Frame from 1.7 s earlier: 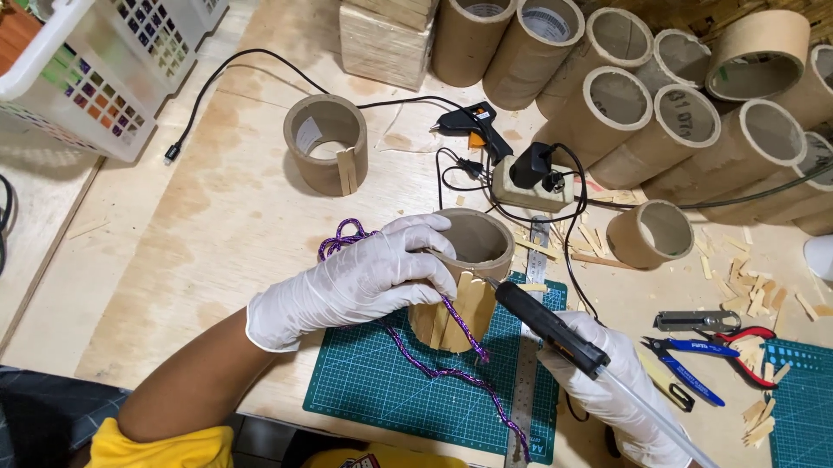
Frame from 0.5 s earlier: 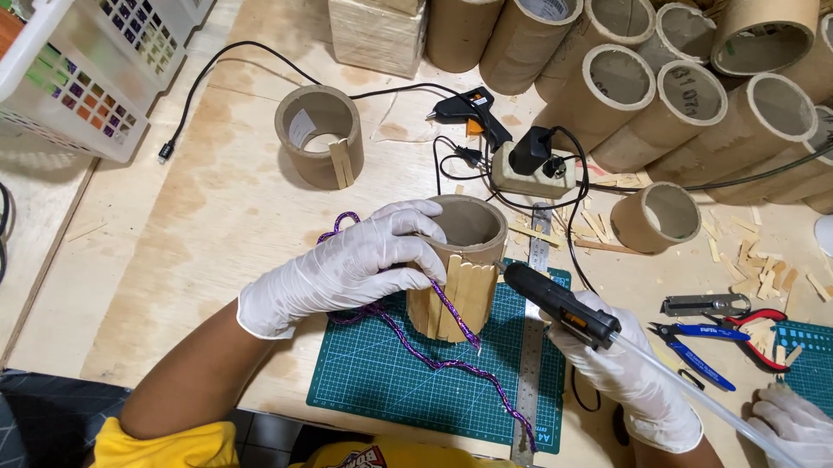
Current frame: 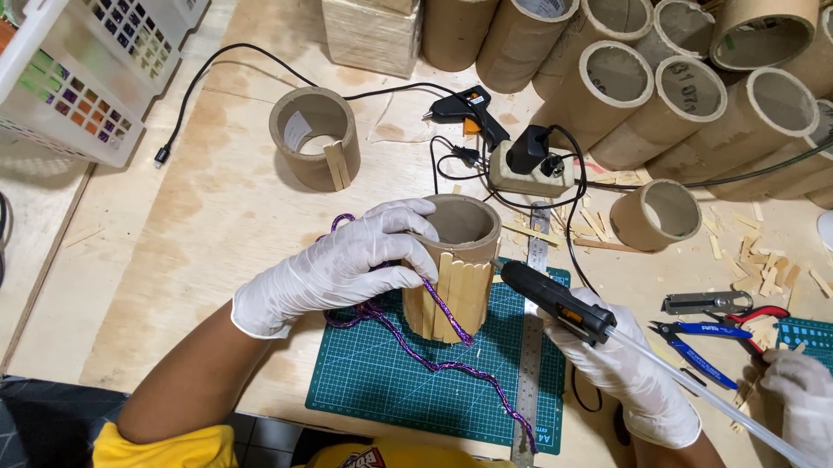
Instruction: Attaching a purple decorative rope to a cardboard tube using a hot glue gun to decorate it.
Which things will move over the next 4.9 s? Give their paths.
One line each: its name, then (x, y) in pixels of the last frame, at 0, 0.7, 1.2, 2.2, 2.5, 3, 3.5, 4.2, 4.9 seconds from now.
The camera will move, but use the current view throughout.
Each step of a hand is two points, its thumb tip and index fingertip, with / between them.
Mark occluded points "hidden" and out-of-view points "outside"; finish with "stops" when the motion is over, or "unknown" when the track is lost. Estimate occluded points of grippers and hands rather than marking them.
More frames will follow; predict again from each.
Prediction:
black hot glue gun with long glue stick: (560, 302) (560, 301) (573, 315) (683, 217) (683, 226) stops
short purple rope piece: (448, 312) (446, 311) (449, 308) (461, 316) (470, 312) (502, 271) (492, 271) (482, 269) (468, 257)
left hand: (420, 278)/(430, 277) (418, 277)/(428, 277) (421, 274)/(431, 275) (431, 283)/(441, 281) (440, 284)/(448, 279) (435, 269)/(443, 236) (440, 268)/(463, 241) (436, 265)/(464, 249) (451, 265)/(457, 250)
right hand: (546, 325)/(549, 313) (545, 327)/(547, 315) (571, 329)/(566, 319) (669, 252)/(696, 210) (488, 345)/(493, 298) (524, 287)/(533, 266) (508, 278)/(511, 269) (498, 278)/(500, 271) (495, 273)/(489, 265)

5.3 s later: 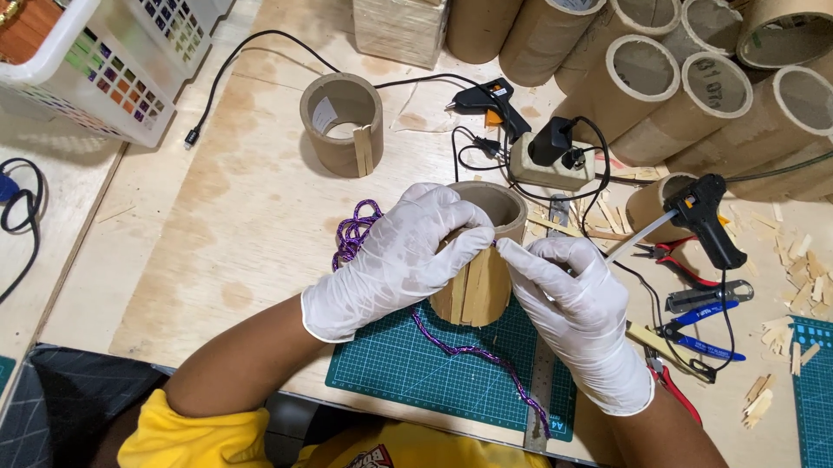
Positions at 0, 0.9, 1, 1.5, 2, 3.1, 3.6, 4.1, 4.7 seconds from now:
left hand: (484, 233)/(490, 230) (481, 229)/(482, 231) (482, 229)/(483, 230) (483, 229)/(481, 231) (479, 226)/(476, 229) (484, 249)/(477, 220) (480, 236)/(472, 221) (480, 242)/(474, 229) (468, 228)/(466, 221)
right hand: (515, 257)/(511, 247) (528, 246)/(527, 235) (528, 246)/(526, 236) (525, 243)/(524, 233) (524, 244)/(523, 234) (512, 252)/(518, 240) (517, 254)/(517, 242) (511, 254)/(514, 216) (507, 263)/(514, 223)

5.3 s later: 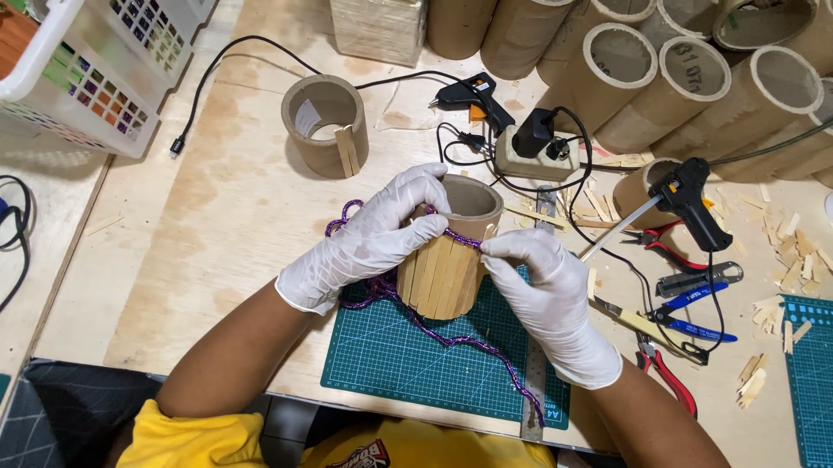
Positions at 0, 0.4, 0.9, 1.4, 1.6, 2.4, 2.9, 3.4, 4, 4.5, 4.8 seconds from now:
cardboard tube clad in wooden sticks: (449, 247) (450, 249) (460, 264) (453, 281) (446, 306) (507, 307) (487, 319) (480, 324) (479, 298) (475, 306) (481, 301)
short purple rope piece: (457, 237) (462, 243) (470, 280) (456, 326) (441, 379) (513, 430) (484, 428) (469, 432) (466, 384) (461, 402) (462, 386)
long tangled purple rope: (344, 225) (344, 225) (344, 225) (344, 225) (344, 225) (369, 256) (312, 272) (300, 283) stops
left hand: (446, 221)/(446, 217) (449, 226)/(448, 222) (468, 255)/(463, 250) (454, 283)/(464, 264) (412, 371)/(401, 224) (418, 304)/(422, 254) (361, 322)/(352, 291) (450, 321)/(479, 298) (458, 288)/(464, 291) (458, 311)/(469, 299) (450, 348)/(444, 200)
right hand: (489, 255)/(487, 248) (486, 265)/(499, 244) (512, 251)/(502, 235) (502, 281)/(487, 272) (485, 320)/(469, 309) (565, 300)/(547, 295) (533, 313)/(522, 308) (494, 351)/(505, 308) (481, 328)/(498, 300) (483, 336)/(501, 300) (505, 337)/(531, 263)

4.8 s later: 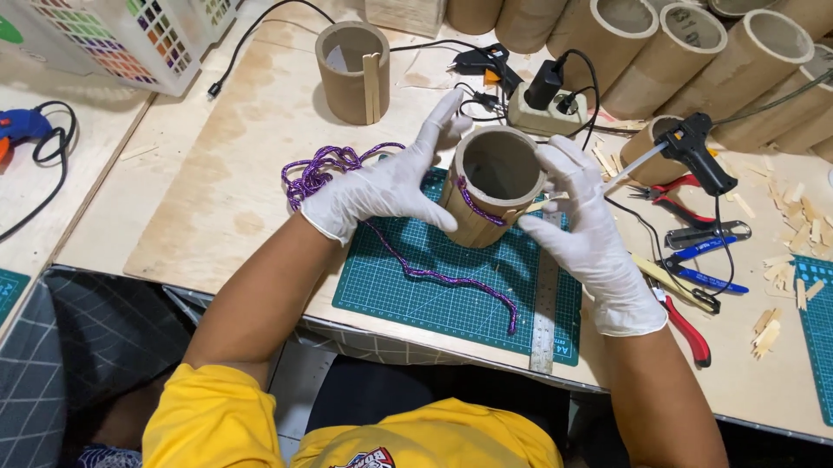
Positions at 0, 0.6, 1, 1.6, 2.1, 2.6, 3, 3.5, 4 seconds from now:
cardboard tube clad in wooden sticks: (492, 186) (490, 164) (486, 175) (480, 180) stops
short purple rope piece: (475, 205) (482, 153) (467, 180) (448, 186) (450, 206) stops
long tangled purple rope: (320, 175) (320, 175) (320, 175) (320, 175) (320, 175) (334, 194) (319, 184) (319, 177) (318, 177)
left hand: (461, 238)/(460, 91) (472, 181)/(468, 107) (462, 204)/(471, 117) (433, 186)/(453, 90) (457, 323)/(482, 308) (492, 326)/(511, 320) (460, 177)/(484, 171) (456, 201)/(487, 186) (474, 196)/(486, 195)
right hand: (514, 222)/(540, 149) (533, 185)/(546, 127) (536, 189)/(541, 147) (544, 193)/(541, 177) (507, 305)/(500, 287) (511, 334)/(498, 320) (514, 233)/(519, 216) (489, 220)/(496, 208) (483, 216)/(489, 206)

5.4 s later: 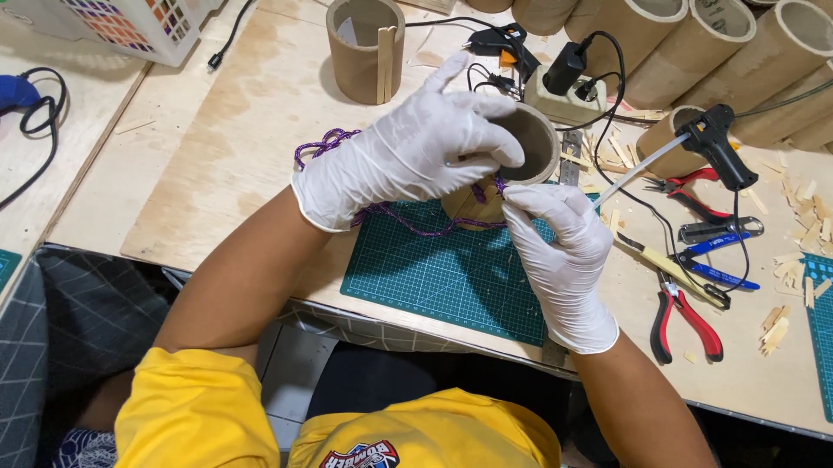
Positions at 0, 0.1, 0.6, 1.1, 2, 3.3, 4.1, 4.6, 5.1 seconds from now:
left hand: (500, 163)/(516, 165) (493, 162)/(512, 156) (500, 164)/(511, 172) (493, 168)/(499, 176) (486, 172)/(495, 171) (494, 175)/(503, 170) (505, 179)/(496, 177) (495, 175)/(488, 180) (487, 175)/(489, 175)
right hand: (506, 202)/(512, 190) (507, 200)/(513, 191) (511, 195)/(518, 187) (503, 199)/(511, 190) (511, 203)/(513, 192) (514, 202)/(513, 193) (521, 209)/(518, 197) (524, 202)/(517, 191) (522, 198)/(514, 191)

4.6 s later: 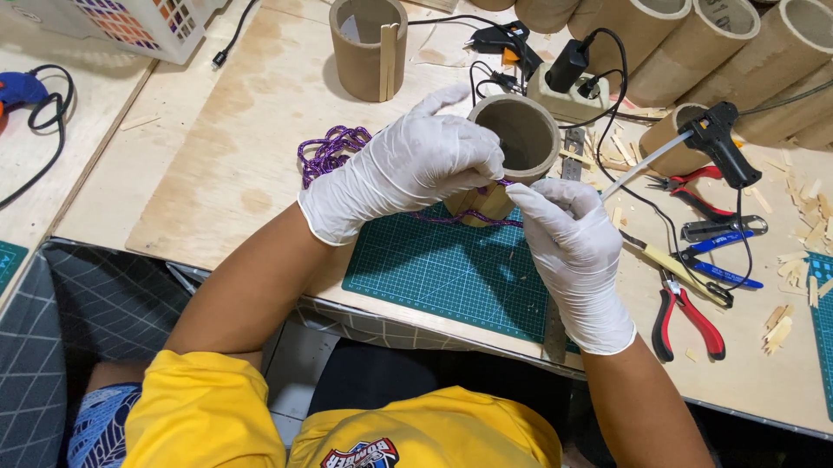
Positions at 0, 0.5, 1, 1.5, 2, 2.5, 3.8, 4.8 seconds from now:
left hand: (496, 170)/(489, 175) (488, 170)/(490, 170) (483, 183)/(494, 160) (497, 178)/(503, 172) (496, 176)/(498, 171) (496, 179)/(492, 179) (491, 179)/(486, 180) (488, 173)/(476, 165)
right hand: (525, 198)/(518, 186) (523, 193)/(514, 186) (521, 194)/(514, 188) (527, 199)/(544, 186) (535, 206)/(544, 193) (531, 198)/(538, 190) (533, 191)/(546, 146) (551, 182)/(507, 172)

